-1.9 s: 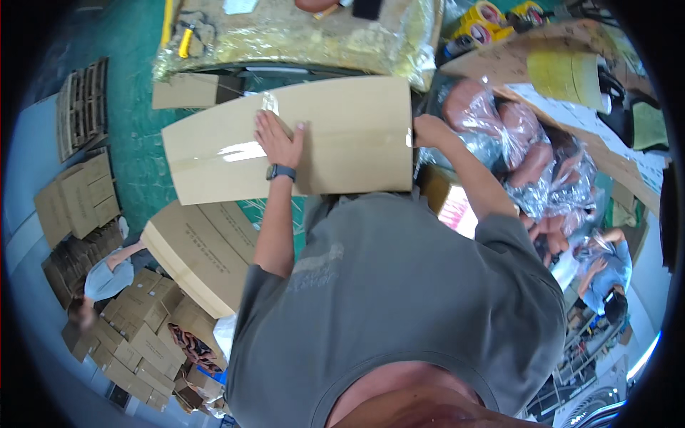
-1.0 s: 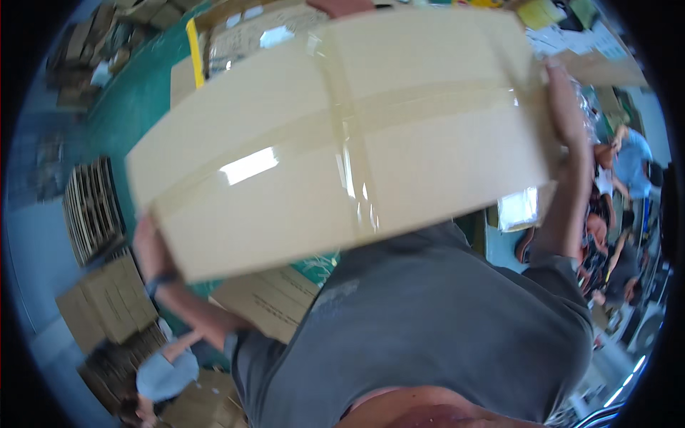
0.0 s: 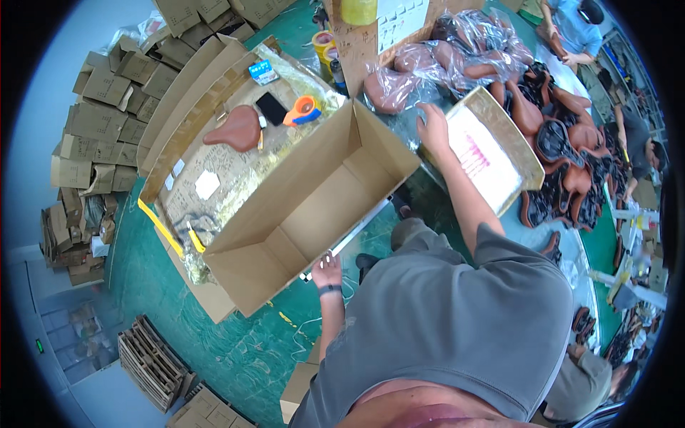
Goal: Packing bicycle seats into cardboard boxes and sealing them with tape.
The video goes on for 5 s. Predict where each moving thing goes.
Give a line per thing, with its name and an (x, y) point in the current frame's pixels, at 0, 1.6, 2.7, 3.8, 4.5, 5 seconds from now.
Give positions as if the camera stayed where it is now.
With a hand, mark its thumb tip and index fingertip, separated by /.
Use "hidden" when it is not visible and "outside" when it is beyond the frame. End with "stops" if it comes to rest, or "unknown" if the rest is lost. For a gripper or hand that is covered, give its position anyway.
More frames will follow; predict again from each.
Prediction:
bagged brown bicycle seat: (387, 91) (302, 252) (286, 244) stops
bagged brown bicycle seat: hidden hidden (447, 66) (322, 232) (324, 200) (324, 200)
bagged brown bicycle seat: hidden hidden (487, 62) (333, 195) (347, 187) (347, 187)
bagged brown bicycle seat: hidden hidden hidden (401, 67) (428, 92) (392, 130)
bagged brown bicycle seat: hidden hidden hidden hidden (474, 33) (478, 55)
left hand: (316, 259)/(319, 252) (310, 241)/(303, 233) (453, 82)/(452, 86) (332, 232)/(329, 226) (434, 117)/(406, 84) (398, 166)/(378, 139)
right hand: (416, 117)/(417, 104) (317, 224)/(317, 223) (487, 67)/(480, 72) (336, 202)/(331, 199) (471, 47)/(473, 58) (484, 70)/(484, 77)

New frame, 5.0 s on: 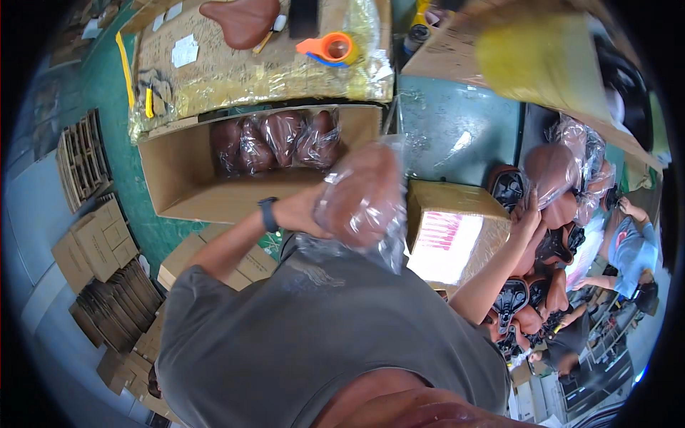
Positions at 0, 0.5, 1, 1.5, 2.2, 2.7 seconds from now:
bagged brown bicycle seat: (361, 200) (353, 148) hidden hidden hidden hidden
bagged brown bicycle seat: (550, 173) (452, 121) (447, 108) (437, 108) stops
left hand: (334, 233)/(352, 172) (368, 157)/(359, 144) (352, 159)/(360, 140) (333, 259)/(344, 266) (293, 276)/(301, 272) (320, 350)/(342, 332)
right hand: (536, 191)/(528, 192) (440, 147)/(455, 152) (417, 168)/(439, 157) (305, 332)/(304, 332) (299, 352)/(299, 351) (329, 345)/(331, 342)

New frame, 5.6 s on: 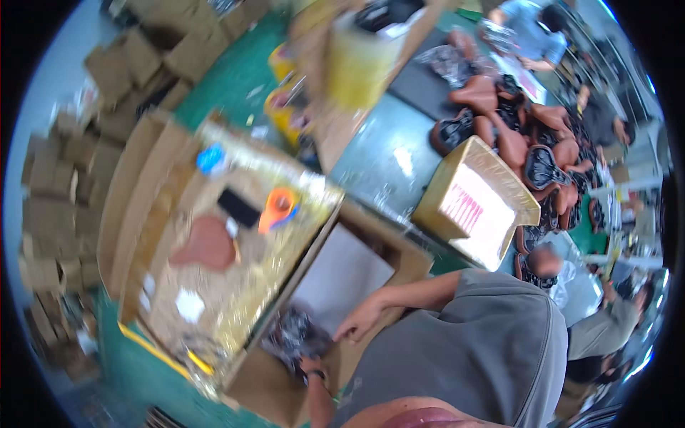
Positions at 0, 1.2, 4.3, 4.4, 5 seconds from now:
bagged brown bicycle seat: hidden (412, 116) (316, 320) stops
bagged brown bicycle seat: (446, 64) (461, 63) (328, 298) (329, 295) (379, 266)
left hand: (317, 354)/(299, 348) (425, 145)/(418, 150) (364, 349)/(352, 346) (365, 354)/(353, 352) (355, 353)/(345, 343)
right hand: (353, 339)/(340, 336) (468, 71)/(466, 73) (339, 283)/(334, 274) (334, 300)/(325, 288) (500, 190)/(501, 177)

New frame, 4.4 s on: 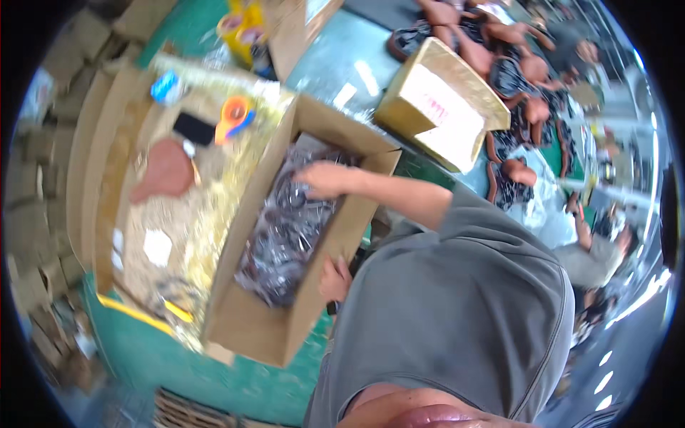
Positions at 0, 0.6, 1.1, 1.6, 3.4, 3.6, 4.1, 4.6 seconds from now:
bagged brown bicycle seat: (303, 193) (357, 158) (357, 158) (357, 158) (357, 158) hidden hidden hidden
bagged brown bicycle seat: hidden (517, 3) outside outside (315, 237) (315, 237) hidden hidden
bagged brown bicycle seat: hidden hidden outside outside (267, 256) (291, 256) stops
brown bicycle seat with black underside: hidden (544, 189) (544, 189) (544, 189) (544, 189) (532, 188) (537, 185) (517, 163)
left hand: (343, 258)/(330, 258) (333, 261)/(322, 251) (423, 125)/(412, 104) (500, 8)/outside (269, 226)/(247, 229) (449, 160)/(445, 155) (464, 143)/(459, 142) (461, 133)/(461, 138)
right hand: (309, 193)/(299, 181) (483, 93)/(485, 83) (478, 4)/(494, 6) (499, 4)/outside (509, 166)/(512, 159) (537, 184)/(547, 194) (536, 198)/(550, 194) (509, 189)/(516, 173)

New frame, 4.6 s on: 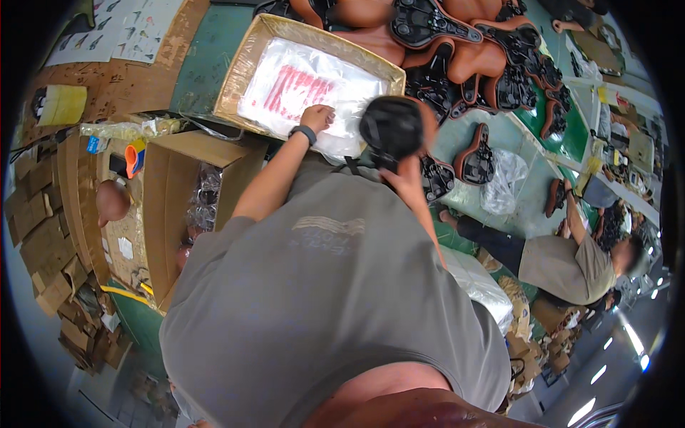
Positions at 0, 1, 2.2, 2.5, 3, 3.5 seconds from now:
brown bicycle seat with black underside: (396, 131) hidden (214, 15) (214, 15) (214, 15) hidden
brown bicycle seat with black underside: (436, 177) (436, 177) (348, 91) (395, 82) (351, 95) (220, 6)
clear plastic bag with red print: (308, 96) hidden (210, 18) (210, 18) (210, 18) hidden
clear plastic bag with red print: hidden (330, 98) (294, 91) (308, 100) (336, 87) (216, 7)
right hand: (384, 170)/(400, 143) (397, 135)/(416, 119) (347, 130)/(351, 114) (370, 126)/(374, 114) (356, 135)/(350, 124) (497, 149)/(484, 157)

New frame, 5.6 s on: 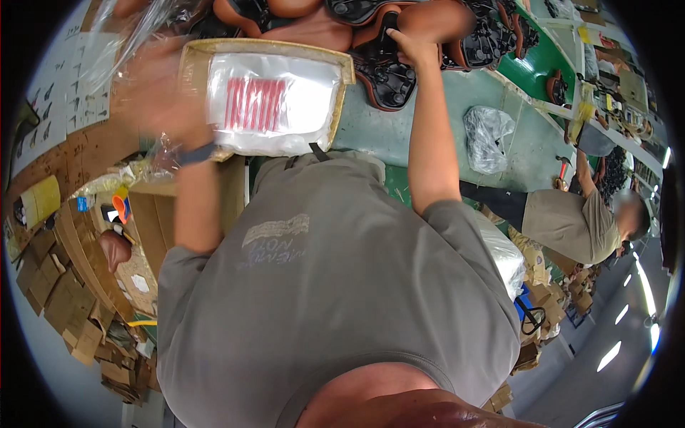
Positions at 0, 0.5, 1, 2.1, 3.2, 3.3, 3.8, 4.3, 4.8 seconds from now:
brown bicycle seat with black underside: (433, 24) (449, 138) (384, 135) (299, 117) (163, 84) (163, 84) (163, 84) (163, 84) hidden
brown bicycle seat with black underside: hidden hidden hidden (455, 146) (418, 150) (413, 150) (286, 98) (275, 86) (144, 63)
brown bicycle seat with black underside: hidden hidden (333, 26) (333, 26) (333, 26) (333, 26) (333, 26) (333, 26) (351, 17)
clear plastic bag with red print: (134, 53) (131, 73) (131, 73) (131, 73) hidden hidden hidden hidden hidden
clear plastic bag with red print: (271, 104) (271, 104) (269, 105) (257, 104) (163, 80) (163, 80) (163, 80) (163, 80) hidden
clear plastic bag with red print: hidden hidden hidden hidden (267, 105) (265, 106) (249, 117) (271, 77) (141, 64)
left hand: (171, 71)/(163, 68) (323, 114)/(314, 108) (307, 117)/(305, 114) (247, 136)/(253, 140) (316, 118)/(311, 117) (309, 119)/(307, 118) (258, 135)/(264, 134) (237, 149)/(241, 138) (310, 102)/(305, 101)
right hand: (398, 37)/(458, 38) (424, 186)/(426, 152) (371, 173)/(379, 155) (320, 172)/(331, 115) (401, 170)/(403, 166) (390, 178)/(395, 171) (297, 136)/(295, 124) (286, 139)/(298, 97) (346, 53)/(361, 36)

